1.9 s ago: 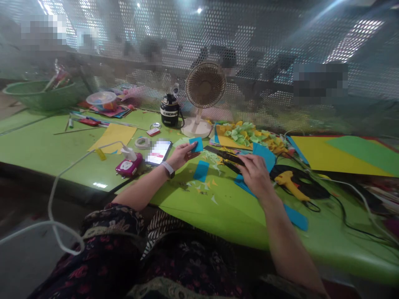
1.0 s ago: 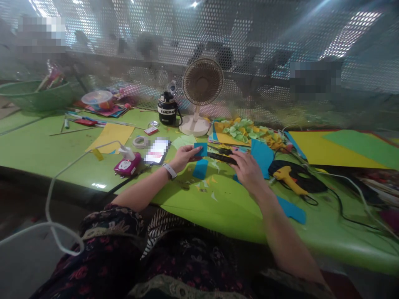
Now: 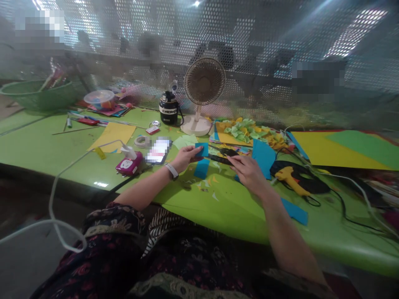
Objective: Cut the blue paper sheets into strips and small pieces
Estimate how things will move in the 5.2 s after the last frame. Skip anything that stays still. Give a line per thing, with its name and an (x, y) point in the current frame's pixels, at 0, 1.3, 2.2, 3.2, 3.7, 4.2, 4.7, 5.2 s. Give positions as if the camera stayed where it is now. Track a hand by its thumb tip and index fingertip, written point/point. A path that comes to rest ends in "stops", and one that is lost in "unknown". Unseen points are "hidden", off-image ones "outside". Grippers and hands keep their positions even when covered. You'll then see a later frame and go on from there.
black and yellow utility knife: (224, 160) (227, 163) (231, 174) stops
small folded blue paper piece: (201, 149) (196, 154) (189, 165) hidden hidden hidden hidden (193, 162)
small folded blue paper piece: (202, 169) (202, 169) (204, 163) (212, 160) (213, 159) (214, 160) (214, 162) (214, 164)
left hand: (204, 148)/(197, 152) (200, 153)/(192, 154) (199, 153)/(195, 156) (209, 149)/(212, 158) (214, 165)/(216, 162) (214, 165)/(215, 162) (214, 165)/(215, 163) (217, 172)/(214, 171)
right hand: (231, 166)/(224, 156) (231, 167)/(225, 159) (208, 168)/(206, 168) (212, 161)/(216, 164) (212, 159)/(220, 164) (213, 160)/(220, 164) (217, 157)/(220, 158) (216, 159)/(219, 162)

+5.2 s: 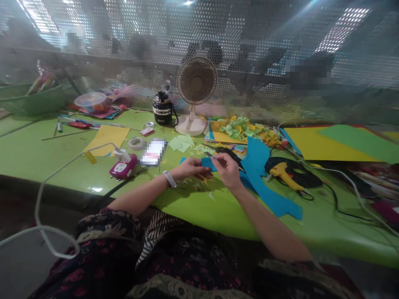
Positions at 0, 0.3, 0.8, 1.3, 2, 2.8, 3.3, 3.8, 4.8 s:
black and yellow utility knife: (224, 173) (224, 173) (224, 173) (224, 173) (224, 173) (231, 178) (228, 175) (222, 165) (226, 158)
small folded blue paper piece: (208, 164) (209, 162) (207, 160) (206, 159) (212, 154) (206, 156) (204, 158) (199, 150) (194, 148)
left hand: (212, 171)/(210, 171) (212, 169)/(209, 170) (212, 168)/(209, 169) (210, 168)/(208, 170) (207, 164)/(203, 166) (207, 161)/(201, 165) (204, 156)/(201, 154) (199, 148)/(196, 144) (193, 146)/(192, 142)
right hand: (211, 158)/(214, 161) (212, 156)/(216, 164) (208, 159)/(216, 168) (208, 159)/(217, 167) (215, 154)/(220, 165) (214, 164)/(215, 167) (210, 164)/(215, 167) (221, 171)/(222, 169) (225, 162)/(220, 153)

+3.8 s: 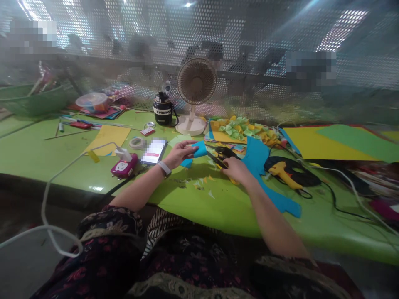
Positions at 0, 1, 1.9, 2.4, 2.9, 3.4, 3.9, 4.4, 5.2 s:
black and yellow utility knife: (222, 164) (226, 157) (224, 161) (223, 162) (224, 163) (222, 165) (223, 162) (220, 166) (213, 174)
small folded blue paper piece: (199, 149) (194, 147) (200, 151) (200, 152) (199, 151) (200, 152) (198, 149) (200, 152) (186, 161)
left hand: (199, 148)/(196, 143) (193, 145)/(192, 142) (199, 150)/(197, 146) (200, 151)/(198, 147) (199, 150)/(198, 145) (199, 150)/(198, 146) (198, 148)/(194, 145) (199, 150)/(196, 147) (185, 160)/(182, 155)
right hand: (221, 170)/(222, 168) (225, 161)/(220, 152) (222, 164)/(216, 154) (222, 165)/(216, 156) (223, 166)/(216, 159) (220, 168)/(214, 161) (223, 166)/(217, 157) (217, 170)/(210, 162) (215, 174)/(213, 168)

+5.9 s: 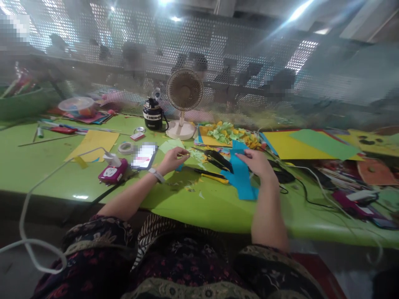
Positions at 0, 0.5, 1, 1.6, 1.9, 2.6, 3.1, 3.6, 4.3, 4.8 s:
wide blue paper strip: (241, 172) (195, 163) (192, 158) stops
left hand: (191, 156)/(189, 156) (198, 158)/(196, 161) (194, 154)/(194, 156) stops
right hand: (232, 153)/(247, 160) (210, 157)/(204, 146) (197, 163)/(200, 168) (198, 162)/(204, 169) (198, 162)/(204, 169) (198, 162)/(204, 170) (198, 162)/(204, 170) (198, 162)/(204, 170) (198, 162)/(204, 170) (199, 160)/(205, 161)

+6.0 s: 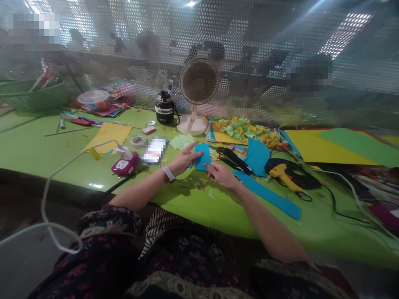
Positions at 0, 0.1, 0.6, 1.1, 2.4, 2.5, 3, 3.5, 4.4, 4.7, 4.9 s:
black and yellow utility knife: (201, 170) (201, 170) (201, 170) (201, 170) (201, 170) (201, 170) (220, 167) (226, 155) (227, 163) stops
wide blue paper strip: (203, 157) (205, 156) (205, 154) (219, 147) (205, 158) (203, 154) (200, 150) (196, 144) stops
left hand: (205, 152)/(200, 141) (207, 154)/(204, 145) (209, 170)/(208, 164) (206, 163)/(206, 153) (208, 161)/(206, 152) (207, 158)/(204, 151) (202, 152)/(198, 148) (198, 147)/(194, 144) (193, 146)/(192, 144) stops
right hand: (204, 164)/(209, 175) (205, 162)/(211, 174) (204, 162)/(214, 173) (217, 153)/(222, 167) (205, 168)/(212, 172) (205, 167)/(211, 169) (213, 169)/(215, 168) (222, 158)/(219, 151) (224, 167)/(218, 158) stops

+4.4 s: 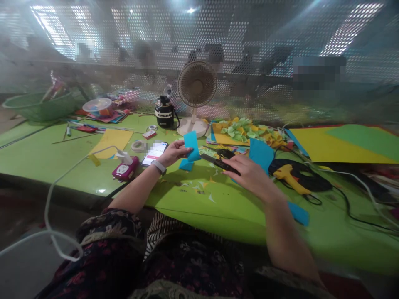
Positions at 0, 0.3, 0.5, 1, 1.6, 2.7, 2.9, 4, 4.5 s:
black and yellow utility knife: (223, 165) (226, 164) (225, 165) (227, 164) (222, 166) (220, 169) (221, 169) (214, 179) (225, 181)
wide blue paper strip: (192, 146) (192, 146) (192, 146) (194, 147) (195, 150) (201, 153) stops
left hand: (192, 149)/(191, 147) (192, 149)/(191, 146) (192, 149)/(192, 147) (193, 150)/(192, 149) (196, 153)/(194, 151) (202, 154)/(200, 155) (203, 155)/(200, 156) (199, 150)/(197, 150) (201, 153)/(198, 152)
right hand: (224, 169)/(217, 161) (226, 168)/(220, 160) (226, 169)/(220, 161) (227, 168)/(222, 160) (223, 171)/(218, 163) (220, 173)/(213, 165) (220, 172)/(213, 166) (214, 181)/(206, 177) unknown

